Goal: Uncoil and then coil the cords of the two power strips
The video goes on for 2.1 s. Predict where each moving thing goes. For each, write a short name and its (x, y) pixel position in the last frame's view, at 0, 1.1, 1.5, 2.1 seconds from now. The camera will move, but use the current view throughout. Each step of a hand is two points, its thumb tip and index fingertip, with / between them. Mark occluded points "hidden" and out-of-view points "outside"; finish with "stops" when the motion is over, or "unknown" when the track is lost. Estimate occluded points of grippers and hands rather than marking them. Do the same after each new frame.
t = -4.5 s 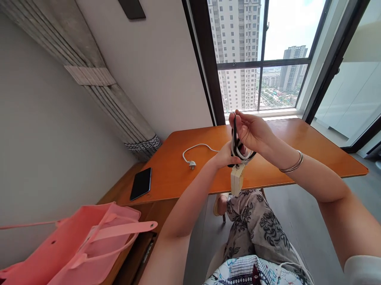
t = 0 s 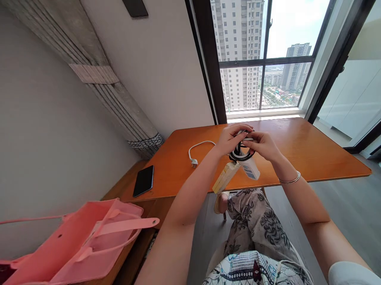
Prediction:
bundle of two power strips with black and white cords: (240, 157) (251, 162) (256, 165) (246, 152)
left hand: (248, 133)/(252, 132) (252, 147)/(249, 129) (262, 157)/(264, 140) (248, 128)/(250, 125)
right hand: (240, 143)/(240, 140) (249, 128)/(248, 129) (242, 126)/(247, 127) (244, 128)/(241, 132)

